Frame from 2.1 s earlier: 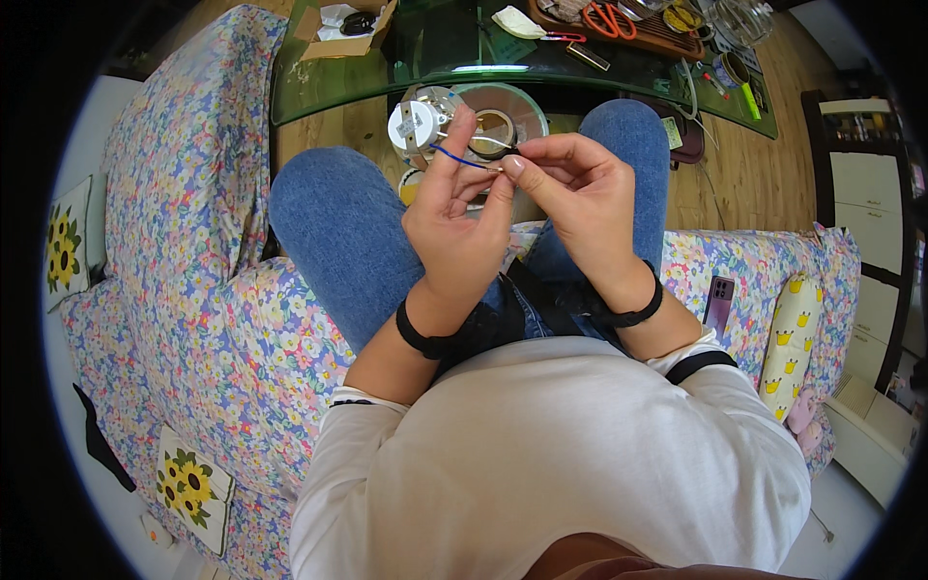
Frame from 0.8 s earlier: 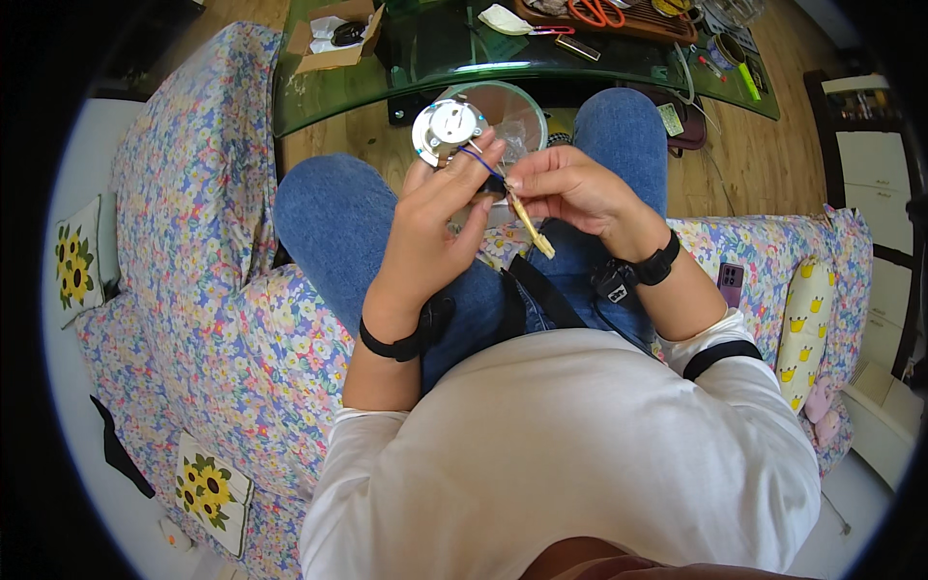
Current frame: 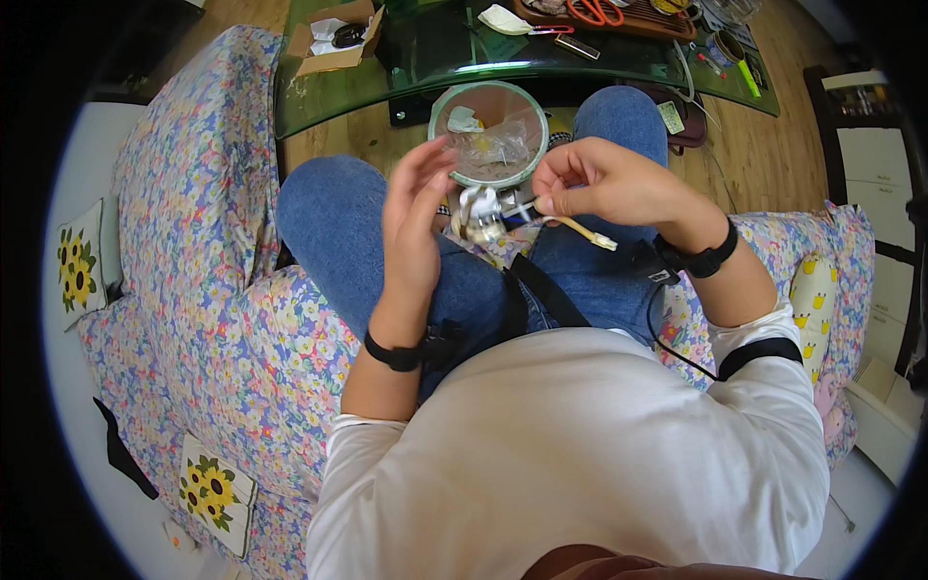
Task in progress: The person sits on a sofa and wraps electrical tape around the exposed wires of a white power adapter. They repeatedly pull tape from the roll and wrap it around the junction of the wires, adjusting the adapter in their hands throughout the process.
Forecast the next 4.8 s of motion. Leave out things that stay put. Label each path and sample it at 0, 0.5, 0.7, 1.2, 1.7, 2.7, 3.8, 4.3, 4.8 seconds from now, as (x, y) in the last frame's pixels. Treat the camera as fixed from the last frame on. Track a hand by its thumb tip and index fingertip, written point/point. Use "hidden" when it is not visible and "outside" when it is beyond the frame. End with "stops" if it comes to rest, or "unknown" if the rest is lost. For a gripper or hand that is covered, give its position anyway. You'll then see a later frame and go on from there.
white and metal round adapter with wires: (477, 216) (488, 245) (485, 276) (490, 267) (489, 270) (458, 265) (461, 262) (465, 250) (468, 258)
black electrical tape roll: (512, 210) (539, 270) (544, 264) (536, 258) (540, 267) (511, 232) (516, 197) (523, 204) (530, 209)
left hand: (444, 184)/(455, 158) (510, 272)/(508, 250) (523, 293)/(513, 281) (514, 280)/(523, 236) (527, 303)/(531, 245) (523, 277)/(485, 265) (515, 247)/(506, 237) (515, 244)/(501, 231) (517, 244)/(498, 229)
right hand: (537, 208)/(540, 209) (557, 252)/(564, 252) (556, 255)/(562, 254) (547, 237)/(546, 244) (559, 240)/(555, 245) (544, 253)/(536, 201) (536, 234)/(530, 235) (529, 247)/(526, 244) (549, 234)/(545, 214)

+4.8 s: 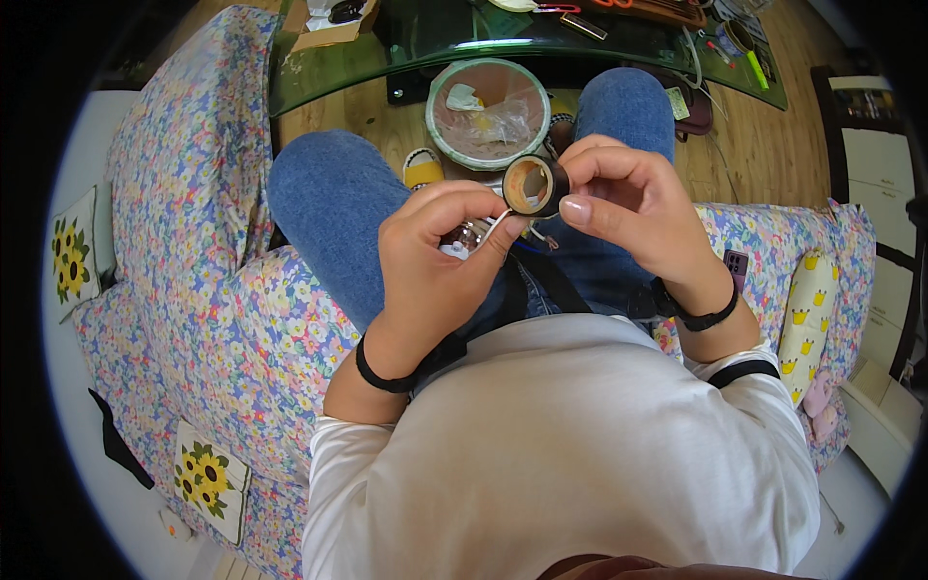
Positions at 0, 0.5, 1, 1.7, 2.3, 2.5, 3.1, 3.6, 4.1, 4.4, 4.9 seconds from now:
white and metal round adapter with wires: (467, 236) (458, 239) (489, 196) (447, 156) (459, 205) (433, 210) (430, 211) (415, 209) (407, 205) (420, 203) (442, 180)
black electrical tape roll: (535, 186) (545, 150) (541, 146) (515, 168) (492, 234) (474, 247) (486, 251) (461, 231) (447, 230) (455, 227) (471, 205)
left hand: (519, 223)/(500, 207) (522, 216)/(507, 204) (473, 208)/(486, 201) (482, 204)/(488, 162) (463, 234)/(476, 217) (447, 248)/(460, 231) (450, 247)/(448, 241) (427, 238)/(430, 223) (413, 227)/(418, 217) (421, 227)/(423, 218) (438, 203)/(445, 192)
right hand: (555, 213)/(550, 192) (557, 191)/(536, 155) (549, 175)/(522, 163) (507, 216)/(503, 184) (521, 232)/(524, 224) (501, 253)/(487, 249) (499, 273)/(493, 243) (690, 183)/(733, 39) unknown

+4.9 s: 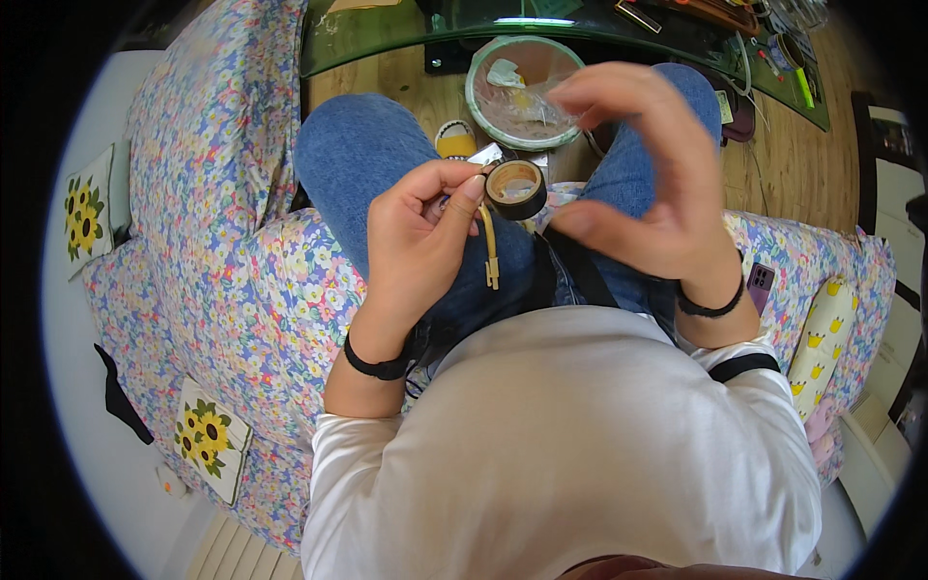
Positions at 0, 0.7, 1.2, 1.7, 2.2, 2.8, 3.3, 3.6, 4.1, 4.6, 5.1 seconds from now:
white and metal round adapter with wires: (486, 158) (470, 138) (487, 131) (490, 129) (492, 129) (491, 120) (501, 103) (501, 117) (493, 120) (526, 144) (529, 136)
black electrical tape roll: (515, 188) (504, 182) (511, 172) (519, 167) (531, 166) (522, 177) (528, 176) (523, 201) (528, 194) (570, 203) (595, 191)
left hand: (480, 183)/(488, 171) (487, 204)/(488, 153) (514, 211)/(506, 139) (523, 210)/(512, 138) (530, 212)/(523, 135) (544, 205)/(513, 121) (530, 197)/(516, 118) (534, 202)/(520, 121) (513, 197)/(501, 124) (538, 227)/(545, 152) (549, 240)/(551, 149)
right hand: (560, 212)/(569, 84) (524, 177)/(530, 160) (521, 187)/(529, 147) (526, 192)/(538, 134) (519, 189)/(549, 126) (545, 171)/(546, 117) (505, 215)/(573, 107) (510, 239)/(565, 115) (535, 225)/(551, 144) (561, 230)/(575, 205) (579, 226)/(598, 197)

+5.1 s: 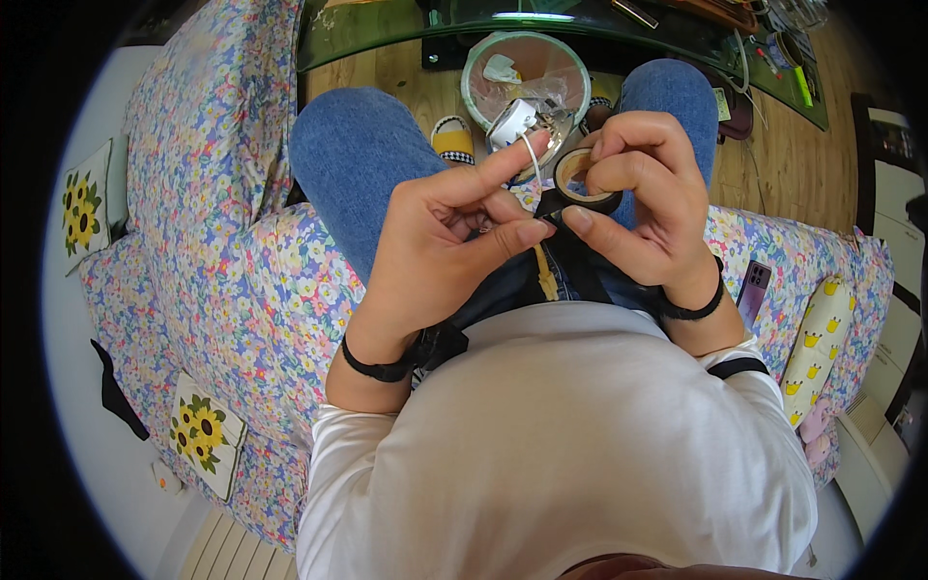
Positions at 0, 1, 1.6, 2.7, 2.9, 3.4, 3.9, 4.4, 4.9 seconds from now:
white and metal round adapter with wires: (519, 126) (502, 111) (495, 106) (505, 113) (491, 101) (488, 107) (505, 106) (496, 91) (494, 86)
black electrical tape roll: (586, 181) (533, 163) hidden (513, 188) (523, 180) (510, 175) (553, 146) (569, 144) (533, 140)
left hand: (539, 231)/(542, 140) (541, 209)/(521, 118) (523, 177)/(528, 115) (538, 192)/(525, 105) (544, 181)/(521, 100) (526, 166)/(510, 108) (530, 182)/(514, 112) (539, 196)/(530, 112) (537, 180)/(523, 102)
right hand: (570, 216)/(589, 187) (557, 169)/(554, 148) (528, 173)/(526, 163) (552, 165)/(537, 158) (564, 146)/(535, 133) (529, 205)/(541, 146) (558, 161)/(552, 112) (566, 164)/(559, 108) (544, 163)/(552, 145)

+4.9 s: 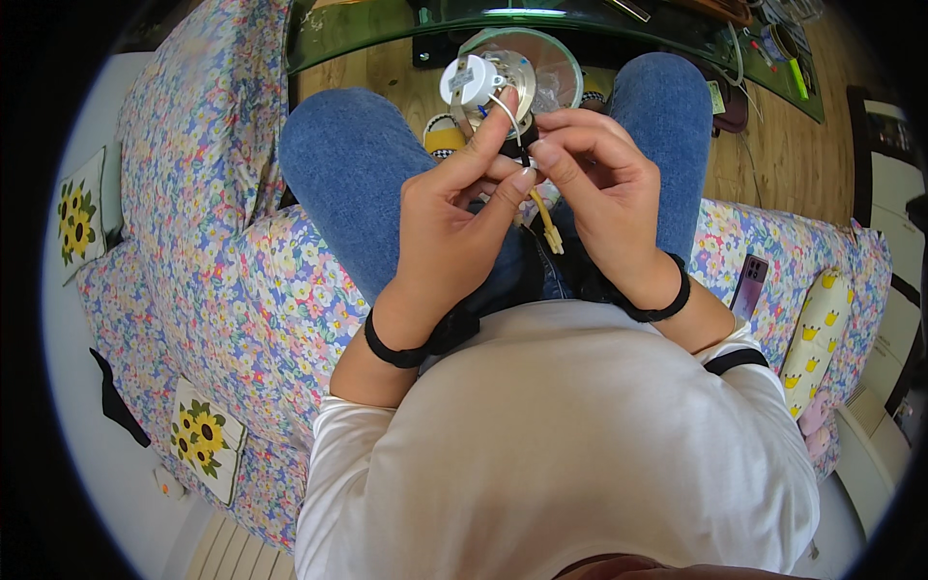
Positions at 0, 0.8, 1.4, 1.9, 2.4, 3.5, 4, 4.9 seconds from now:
white and metal round adapter with wires: (481, 84) (493, 108) (516, 115) (509, 123) (504, 97) (519, 123) (508, 114) (480, 102)
black electrical tape roll: (522, 138) (512, 148) (516, 187) (542, 172) (568, 154) (562, 148) (553, 144) (536, 110)
left hand: (528, 178)/(511, 100) (530, 177)/(504, 111) (524, 181)/(529, 128) (518, 175)/(521, 127) (533, 205)/(525, 112) (522, 172)/(517, 121) (508, 159)/(509, 132) (531, 173)/(514, 117)
right hand: (534, 161)/(542, 142) (541, 159)/(541, 153) (549, 158)/(526, 157) (518, 202)/(555, 130) (581, 167)/(608, 119) (547, 185)/(599, 124) (534, 172)/(586, 123) (544, 152)/(558, 138)

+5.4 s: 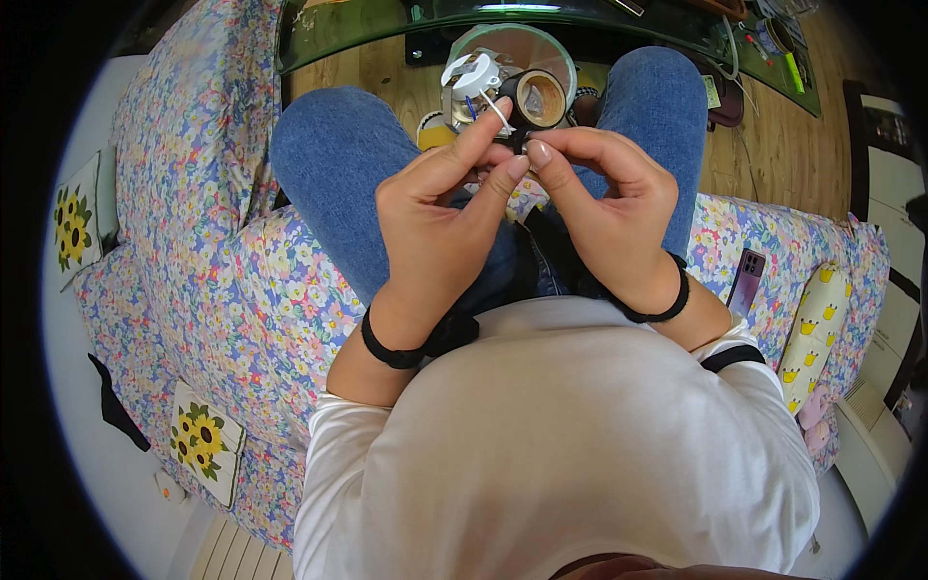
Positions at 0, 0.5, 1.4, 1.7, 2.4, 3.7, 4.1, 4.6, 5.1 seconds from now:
white and metal round adapter with wires: (474, 87) (467, 85) (476, 92) (467, 89) (522, 129) (511, 125) (516, 132) (502, 117) (536, 116)
black electrical tape roll: (534, 100) (529, 100) (526, 121) (519, 129) (498, 160) (564, 156) (584, 123) (519, 56) (531, 53)
left hand: (522, 166)/(505, 107) (517, 159)/(518, 113) (517, 167)/(493, 112) (522, 174)/(489, 114) (512, 166)/(508, 134) (516, 181)/(483, 110) (514, 175)/(475, 91) (513, 117)/(477, 51) (524, 100)/(492, 34)
right hand: (535, 154)/(544, 141) (522, 159)/(536, 143) (543, 147)/(549, 137) (544, 156)/(547, 153) (540, 158)/(535, 153) (557, 144)/(551, 130) (575, 106)/(580, 92) (515, 87)/(503, 82) (567, 85)/(565, 80)

